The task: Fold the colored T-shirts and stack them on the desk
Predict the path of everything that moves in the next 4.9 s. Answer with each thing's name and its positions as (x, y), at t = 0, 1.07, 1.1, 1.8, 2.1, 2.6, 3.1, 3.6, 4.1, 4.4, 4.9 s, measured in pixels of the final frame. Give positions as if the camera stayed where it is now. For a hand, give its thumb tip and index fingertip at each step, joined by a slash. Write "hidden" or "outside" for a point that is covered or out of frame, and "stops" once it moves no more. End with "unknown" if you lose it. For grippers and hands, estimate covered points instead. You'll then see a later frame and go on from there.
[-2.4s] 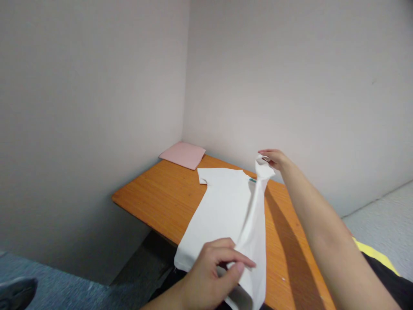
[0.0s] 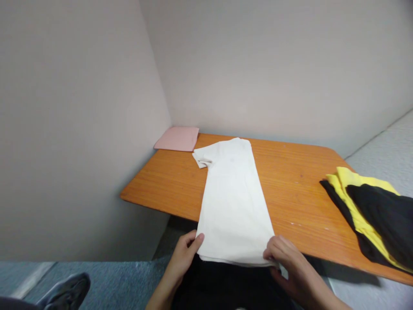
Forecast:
white T-shirt: (234, 200) (231, 187) (232, 186) (231, 185) (233, 184) (237, 190) (237, 190) (237, 190) (246, 212) (254, 198) (241, 187)
left hand: (204, 234)/(207, 240) (191, 161)/(190, 164) (191, 157)/(191, 160) (199, 140)/(197, 143) (226, 137)/(226, 139) (218, 179)/(222, 166) (219, 173)/(224, 162) (198, 219)/(220, 220) (213, 245)/(215, 229) (215, 171)/(215, 165) (224, 167)/(217, 170)
right hand: (276, 267)/(268, 263) (206, 174)/(213, 161) (207, 175)/(213, 161) (213, 175)/(218, 161) (205, 187)/(212, 171) (218, 179)/(215, 174) (235, 164)/(237, 154) (285, 240)/(263, 229) (297, 279)/(283, 268) (312, 191)/(296, 193) (264, 194)/(271, 201)

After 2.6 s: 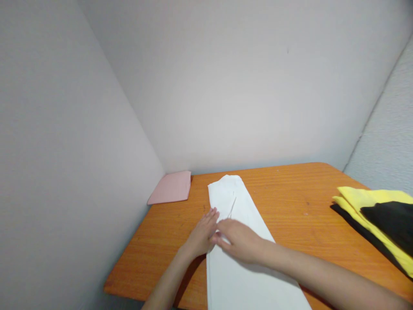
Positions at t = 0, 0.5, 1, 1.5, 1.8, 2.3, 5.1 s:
white T-shirt: (237, 241) (237, 241) (237, 241) (255, 292) (259, 263) (248, 236) (390, 206)
left hand: (219, 233)/(220, 214) (218, 224)/(221, 209) (204, 309)/(232, 308) outside (204, 238)/(206, 227) (223, 215)/(216, 219) unknown
right hand: (216, 240)/(213, 231) (234, 209)/(233, 194) outside outside (318, 251)/(305, 250) (276, 244)/(289, 251) (292, 272)/(282, 251)

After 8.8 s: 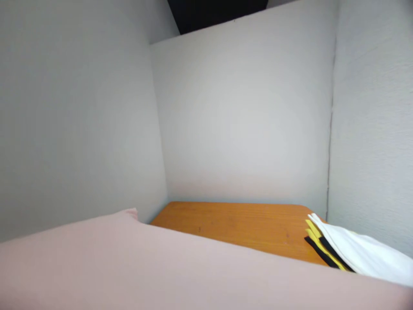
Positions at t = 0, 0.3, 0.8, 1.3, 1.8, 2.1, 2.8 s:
pink T-shirt: hidden hidden (230, 248) (230, 237) stops

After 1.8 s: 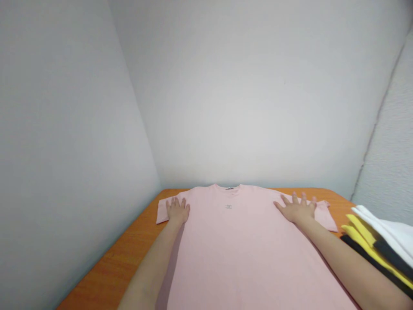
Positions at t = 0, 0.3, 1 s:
left hand: (190, 206)/(185, 199) (226, 241)/(222, 224) (192, 306)/(193, 269)
right hand: (275, 203)/(282, 194) (240, 242)/(245, 222) outside/(291, 289)

